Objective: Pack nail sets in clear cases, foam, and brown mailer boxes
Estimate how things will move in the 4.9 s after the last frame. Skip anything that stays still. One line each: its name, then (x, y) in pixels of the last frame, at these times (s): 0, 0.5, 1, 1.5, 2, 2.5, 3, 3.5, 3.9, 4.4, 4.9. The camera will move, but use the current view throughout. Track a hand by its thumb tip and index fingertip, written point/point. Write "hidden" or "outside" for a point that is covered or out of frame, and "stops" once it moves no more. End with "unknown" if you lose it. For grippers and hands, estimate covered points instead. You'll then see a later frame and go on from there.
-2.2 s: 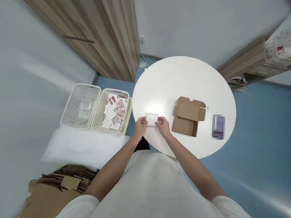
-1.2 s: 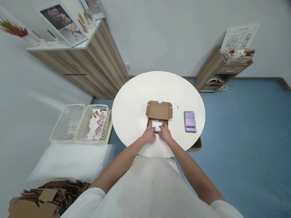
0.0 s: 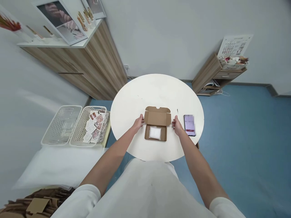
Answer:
brown cardboard mailer box: (156, 127) (157, 124) (155, 133) (155, 135) (155, 135) (154, 136) stops
left hand: (141, 115)/(145, 118) (141, 114)/(147, 115) (142, 126)/(148, 126) (150, 138)/(150, 135) (151, 144)/(148, 139) (148, 151)/(145, 137) (145, 136)/(145, 137) (145, 137)/(146, 133) (145, 138)/(145, 131) (144, 132)/(144, 133) (145, 137)/(146, 136)
right hand: (177, 116)/(171, 120) (176, 115)/(165, 117) (174, 128)/(166, 127) (165, 137)/(162, 136) (162, 143)/(163, 138) (162, 152)/(165, 138) (168, 136)/(165, 131) (167, 133)/(165, 137) (167, 137)/(165, 132) (167, 134)/(164, 137) (165, 136)/(162, 135)

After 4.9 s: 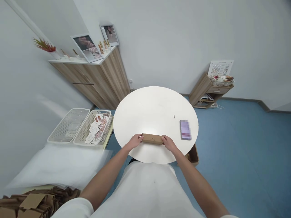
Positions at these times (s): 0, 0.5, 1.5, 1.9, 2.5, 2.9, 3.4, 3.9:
brown cardboard mailer box: (152, 139) (152, 141) (154, 147) (191, 155) (212, 155) (205, 149) hidden hidden
left hand: (144, 137)/(145, 137) (147, 148)/(142, 143) (149, 150)/(144, 141) (185, 159)/(180, 147) (211, 164)/(207, 152) (198, 157)/(194, 150) (154, 160)/(152, 154) (106, 194)/(106, 183)
right hand: (162, 137)/(160, 137) (160, 149)/(160, 142) (161, 152)/(165, 144) unknown

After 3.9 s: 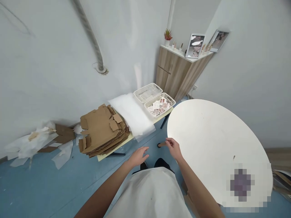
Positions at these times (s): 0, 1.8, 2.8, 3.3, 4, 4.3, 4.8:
card of gray-green nails: hidden (153, 106) (169, 128) (198, 147) (202, 146) (203, 148) (199, 147)
left hand: (150, 154)/(151, 148) (153, 108)/(150, 105) (168, 125)/(169, 127) (196, 145)/(194, 142) (201, 142)/(200, 145) (204, 143)/(202, 146) (199, 142)/(197, 140)
right hand: (168, 141)/(166, 138) (155, 107)/(154, 107) (172, 131)/(171, 132) (201, 149)/(200, 152) (208, 153)/(210, 148) (211, 150)/(209, 146) (198, 154)/(205, 147)

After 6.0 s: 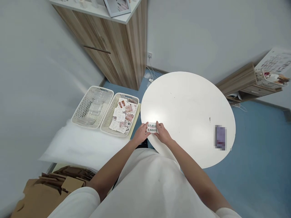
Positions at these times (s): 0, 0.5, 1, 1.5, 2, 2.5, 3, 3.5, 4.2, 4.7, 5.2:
card of gray-green nails: (152, 128) (149, 124) (149, 123) (148, 118) stops
left hand: (150, 133)/(149, 123) (146, 128)/(146, 119) (145, 132)/(147, 126) (146, 129)/(146, 121) (146, 127)/(146, 118) (146, 128)/(146, 119) (148, 135)/(147, 125) (147, 158)/(147, 150) (110, 175)/(110, 163) (86, 145)/(84, 137) (80, 124)/(81, 117)
right hand: (155, 133)/(155, 121) (151, 128)/(152, 120) (150, 132)/(150, 126) (149, 129)/(149, 122) (148, 127)/(149, 120) (149, 128)/(150, 120) (153, 138)/(153, 126) (155, 151)/(150, 145) (125, 159)/(121, 153) (96, 135)/(95, 130) (88, 126)/(93, 119)

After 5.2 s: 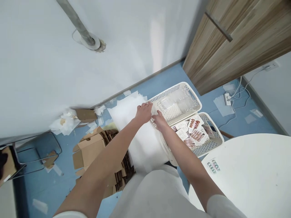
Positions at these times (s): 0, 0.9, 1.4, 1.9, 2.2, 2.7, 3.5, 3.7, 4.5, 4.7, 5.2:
clear hinged plastic case: (154, 111) (157, 131) (166, 195) outside outside outside outside outside outside outside outside
left hand: (149, 113)/(153, 105) (153, 133)/(152, 125) (158, 195)/(157, 180) outside outside outside outside outside outside outside outside
right hand: (152, 117)/(157, 110) (161, 136)/(163, 129) (174, 213)/(184, 193) outside outside outside outside outside outside outside outside

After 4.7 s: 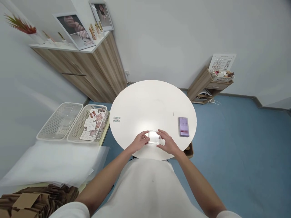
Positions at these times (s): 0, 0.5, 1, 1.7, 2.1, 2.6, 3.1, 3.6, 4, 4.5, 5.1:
clear hinged plastic case: (154, 137) (158, 138) (157, 137) (158, 136) (156, 138) (154, 138) (154, 137) (154, 130) stops
left hand: (150, 138)/(151, 132) (156, 147)/(156, 131) (157, 145)/(154, 130) (156, 146)/(153, 132) (154, 146)/(152, 138) (151, 147)/(149, 140) (150, 147)/(148, 142) (151, 143)/(149, 136) (151, 142)/(149, 135) (148, 143)/(147, 136) (115, 128)/(115, 121)
right hand: (159, 146)/(157, 133) (162, 148)/(162, 135) (162, 146)/(161, 134) (162, 143)/(162, 134) (162, 136)/(160, 134) (159, 140)/(160, 136) (157, 147)/(158, 141) (156, 143)/(156, 137) (156, 142)/(157, 134) (157, 141)/(160, 135) (127, 130)/(127, 123)

